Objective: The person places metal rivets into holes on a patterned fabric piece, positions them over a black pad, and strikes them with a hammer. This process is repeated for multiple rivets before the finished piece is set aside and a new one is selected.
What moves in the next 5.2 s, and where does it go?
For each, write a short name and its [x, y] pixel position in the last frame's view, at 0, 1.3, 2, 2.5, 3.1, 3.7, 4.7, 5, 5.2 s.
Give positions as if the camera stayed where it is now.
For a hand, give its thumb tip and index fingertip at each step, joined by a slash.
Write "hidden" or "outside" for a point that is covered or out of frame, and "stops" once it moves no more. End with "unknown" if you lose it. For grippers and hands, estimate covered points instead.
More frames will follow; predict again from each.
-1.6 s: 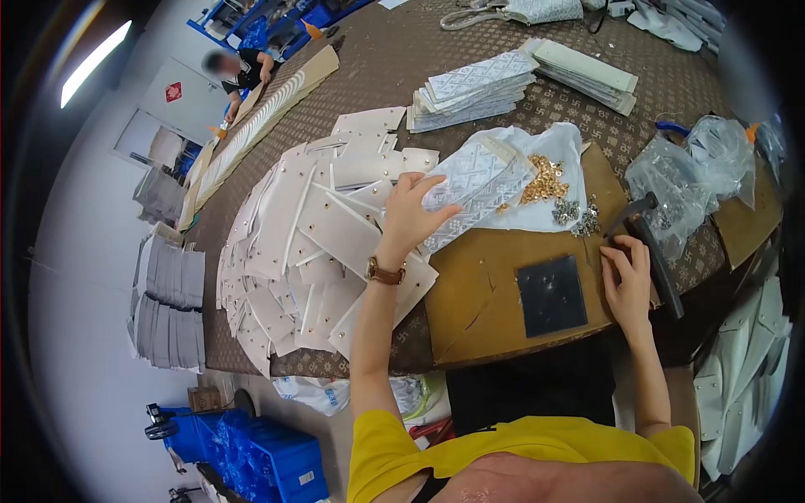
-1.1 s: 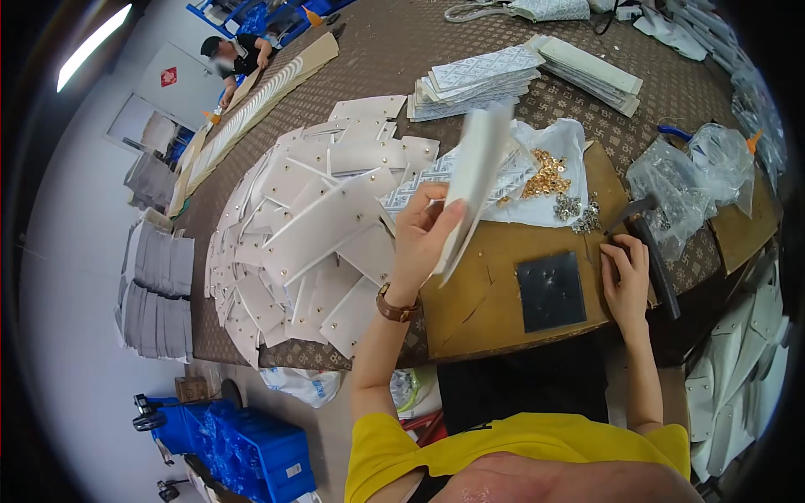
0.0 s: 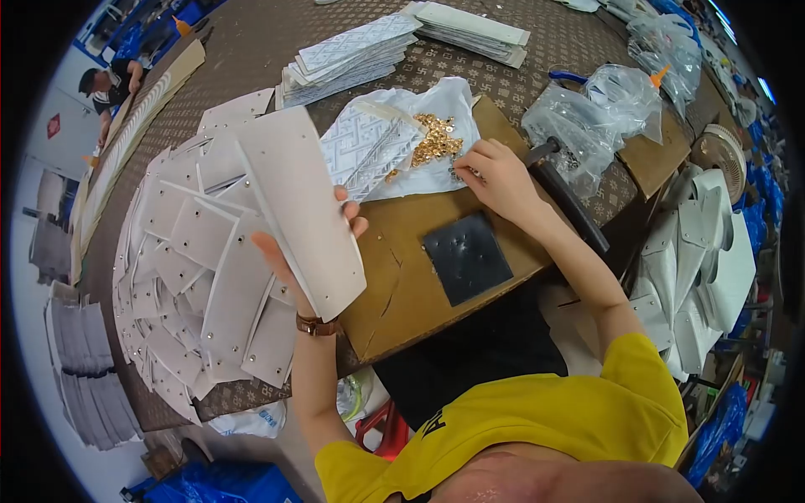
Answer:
patterned fabric panel with cream face: [302, 211] [422, 243] [419, 274] [420, 274] [418, 274] [417, 275] [418, 274] [419, 236] [340, 224]
dark-handled hammer: [563, 192] [563, 192] [563, 192] [563, 192] [563, 192] [563, 192] [538, 198] [563, 189] [568, 197]
left hand: [243, 241]/[314, 175] [433, 294]/[434, 222] [445, 308]/[464, 264] [438, 303]/[463, 262] [436, 301]/[463, 262] [435, 300]/[462, 262] [437, 297]/[455, 262] [415, 279]/[414, 223] [325, 237]/[352, 184]
right hand: [462, 171]/[461, 165] [492, 242]/[487, 227] [494, 260]/[487, 248] [497, 248]/[490, 238] [494, 200]/[493, 193] [487, 254]/[477, 247] [540, 234]/[536, 210] [563, 190]/[565, 170] [489, 172]/[488, 165]

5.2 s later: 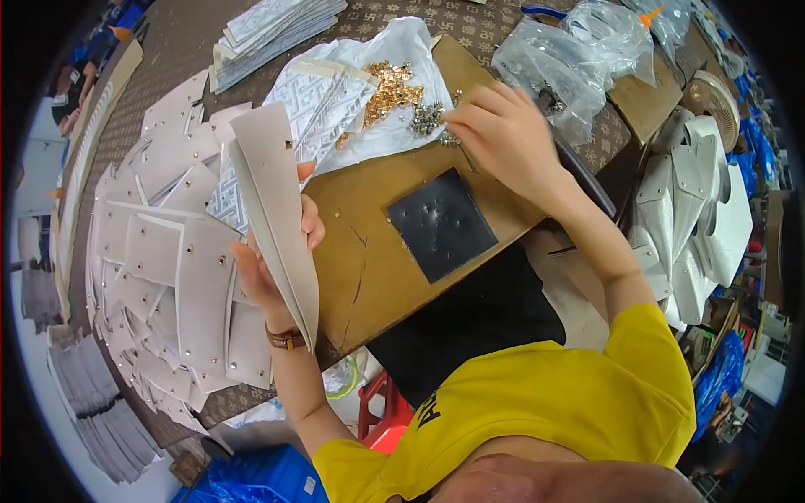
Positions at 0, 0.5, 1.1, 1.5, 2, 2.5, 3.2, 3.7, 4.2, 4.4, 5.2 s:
patterned fabric panel with cream face: [277, 220] [304, 223] [373, 219] [387, 232] stops
dark-handled hammer: [572, 161] [572, 161] [572, 161] [572, 161] [572, 161] [572, 161] [572, 161] [572, 161] [572, 161] [572, 161] [552, 150]
left hand: [258, 244]/[287, 166] [304, 239]/[279, 173] [385, 231]/[375, 191] [413, 255]/[417, 215] [418, 261]/[430, 226] [411, 257]/[430, 227] stops
right hand: [458, 124]/[456, 115] [418, 102]/[421, 99] [464, 219]/[456, 214] [470, 208]/[460, 197] [466, 207]/[457, 198] [463, 143]/[466, 138] [463, 145]/[463, 141] [458, 189]/[454, 184] [459, 174]/[454, 166] [458, 191]/[453, 181] [526, 154]/[535, 140]

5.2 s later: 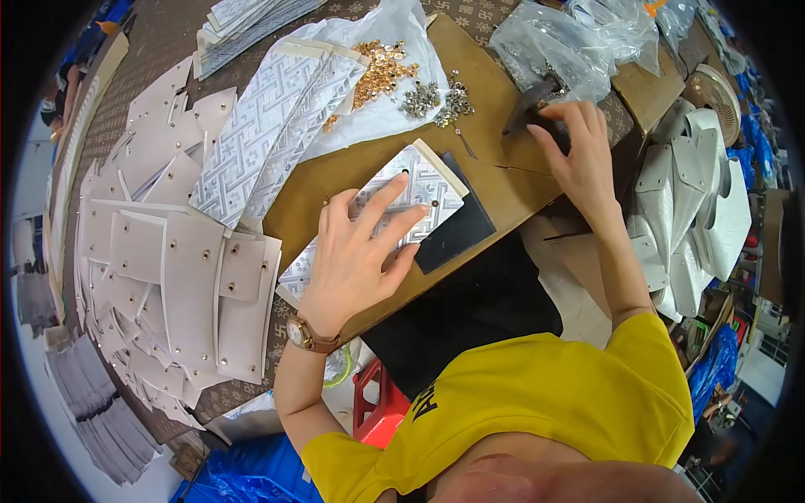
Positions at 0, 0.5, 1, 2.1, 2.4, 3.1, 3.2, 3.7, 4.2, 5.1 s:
patterned fabric panel with cream face: [374, 221] [376, 221] [373, 223] [343, 289] [258, 188] [283, 195] [293, 198] [388, 244] stops
dark-handled hammer: [556, 136] [540, 148] [524, 154] [565, 139] stops
left hand: [405, 246]/[426, 213] [409, 244]/[427, 209] [409, 244]/[414, 215] [324, 222]/[305, 168] [255, 202]/[244, 175] [266, 195]/[268, 177] [276, 191]/[277, 176] [389, 223]/[377, 191] [415, 263]/[429, 227] [419, 280]/[426, 228]
right hand: [527, 138]/[537, 124] [547, 169]/[550, 139] [532, 182]/[516, 138] [409, 143]/[406, 138] [401, 90]/[402, 84] [447, 203]/[434, 195] [452, 216]/[436, 206] [475, 208]/[466, 188] [464, 211]/[457, 191] [453, 123]/[455, 117]

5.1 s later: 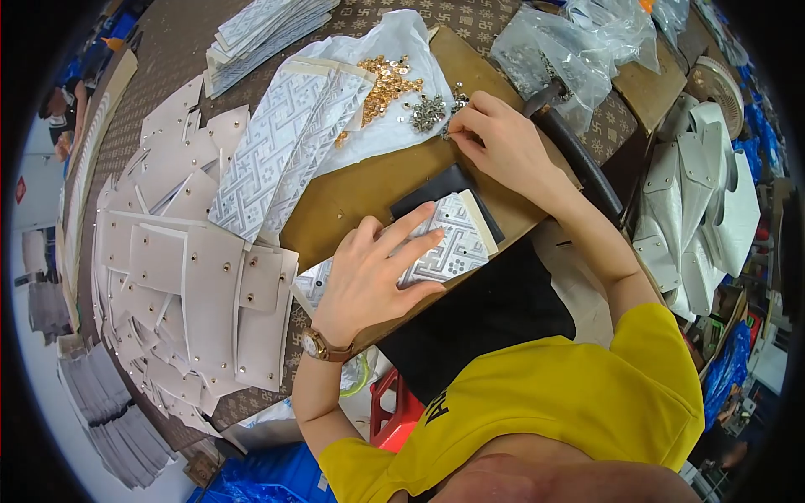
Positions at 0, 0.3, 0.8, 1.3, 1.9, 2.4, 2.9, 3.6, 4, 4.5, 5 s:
patterned fabric panel with cream face: [396, 255] [392, 259] [391, 258] [394, 257] [393, 256] [289, 252] [242, 256] [248, 246] [250, 243] [254, 249] [305, 244]
dark-handled hammer: [572, 148] [572, 148] [572, 148] [561, 130] [531, 137] [565, 144] stops
left hand: [431, 288]/[436, 238] [433, 289]/[436, 240] [432, 286]/[436, 238] [431, 286]/[436, 238] [431, 285]/[433, 240] [311, 256]/[309, 210] [221, 245]/[242, 220] [226, 239]/[250, 210] [228, 237]/[253, 205] [228, 240]/[262, 210] [292, 233]/[281, 201]
right hand: [459, 134]/[461, 129] [461, 196]/[461, 187] [475, 233]/[459, 222] [552, 130]/[563, 113] [529, 167]/[515, 117] [429, 121]/[425, 112] [395, 117]/[397, 112] [439, 128]/[439, 123] [418, 103]/[416, 97] [400, 117]/[398, 112] [462, 215]/[462, 210]

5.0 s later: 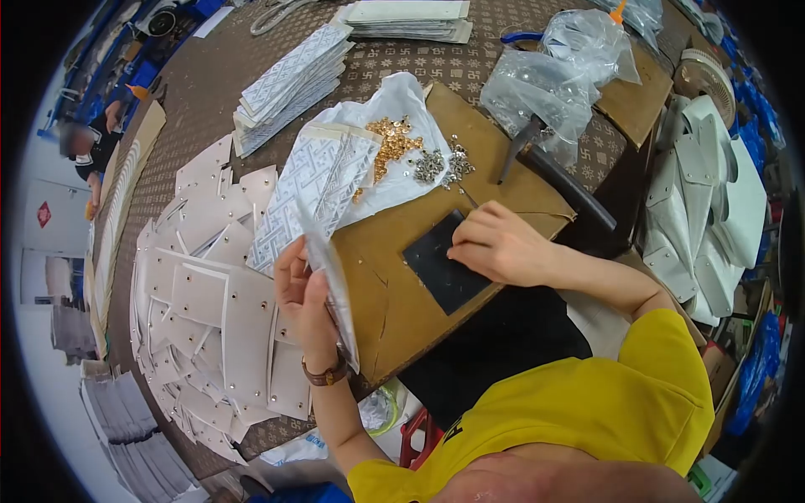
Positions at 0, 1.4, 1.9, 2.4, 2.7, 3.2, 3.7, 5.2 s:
patterned fabric panel with cream face: [330, 283] [402, 276] [395, 278] [397, 276] [396, 278] [399, 278] [400, 278] [257, 361]
dark-handled hammer: [556, 174] [556, 174] [556, 174] [556, 174] [542, 161] [511, 229] [520, 188] [554, 179]
patterned fabric panel with cream face: hidden hidden hidden hidden hidden [305, 206] [305, 206] [300, 188]
left hand: [319, 274]/[308, 248] [414, 262]/[413, 253] [414, 265]/[418, 256] [429, 284]/[423, 262] [429, 284]/[423, 263] [430, 282]/[423, 260] [430, 282]/[424, 259] [318, 209]/[289, 185]
right hand: [464, 254]/[463, 249] [470, 238]/[468, 230] [458, 259]/[452, 252] [515, 190]/[512, 176] [542, 166]/[547, 150] [535, 244]/[500, 219] [525, 219]/[504, 188] [481, 213]/[475, 207]

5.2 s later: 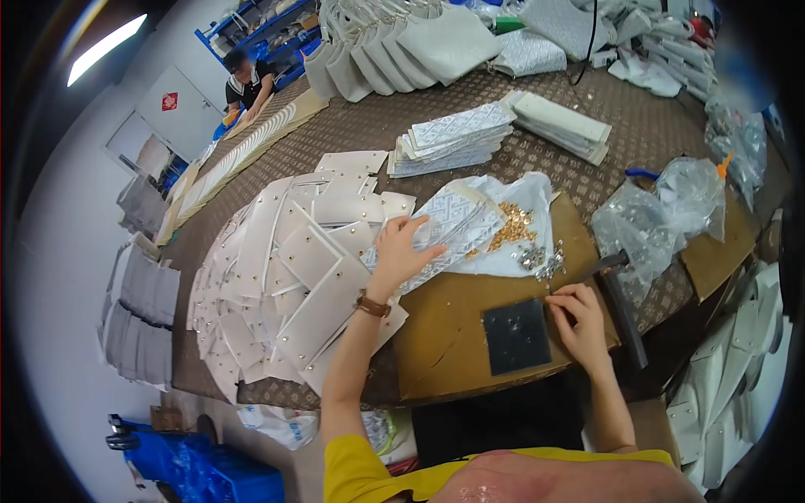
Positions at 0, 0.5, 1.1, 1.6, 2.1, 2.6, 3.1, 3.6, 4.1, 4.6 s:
patterned fabric panel with cream face: [434, 226] [400, 216] [397, 266] [394, 270] [392, 265] [391, 263] [391, 263] [453, 273] [487, 339] [483, 332]
left hand: [436, 249]/[423, 219] [396, 222]/[400, 214] [365, 247]/[422, 225] [368, 253]/[412, 230] [356, 257]/[400, 228] [352, 261]/[398, 225] [373, 276]/[412, 230] [439, 319]/[445, 246] [483, 393]/[516, 345] [485, 379]/[516, 337]
right hand: [555, 308]/[553, 302] [554, 306]/[552, 300] [536, 258]/[536, 252] [536, 260]/[535, 256] [538, 263]/[540, 261] [524, 248]/[526, 245] [524, 317]/[524, 311] [531, 336]/[529, 328] [546, 343]/[546, 329] [537, 333]/[536, 321]

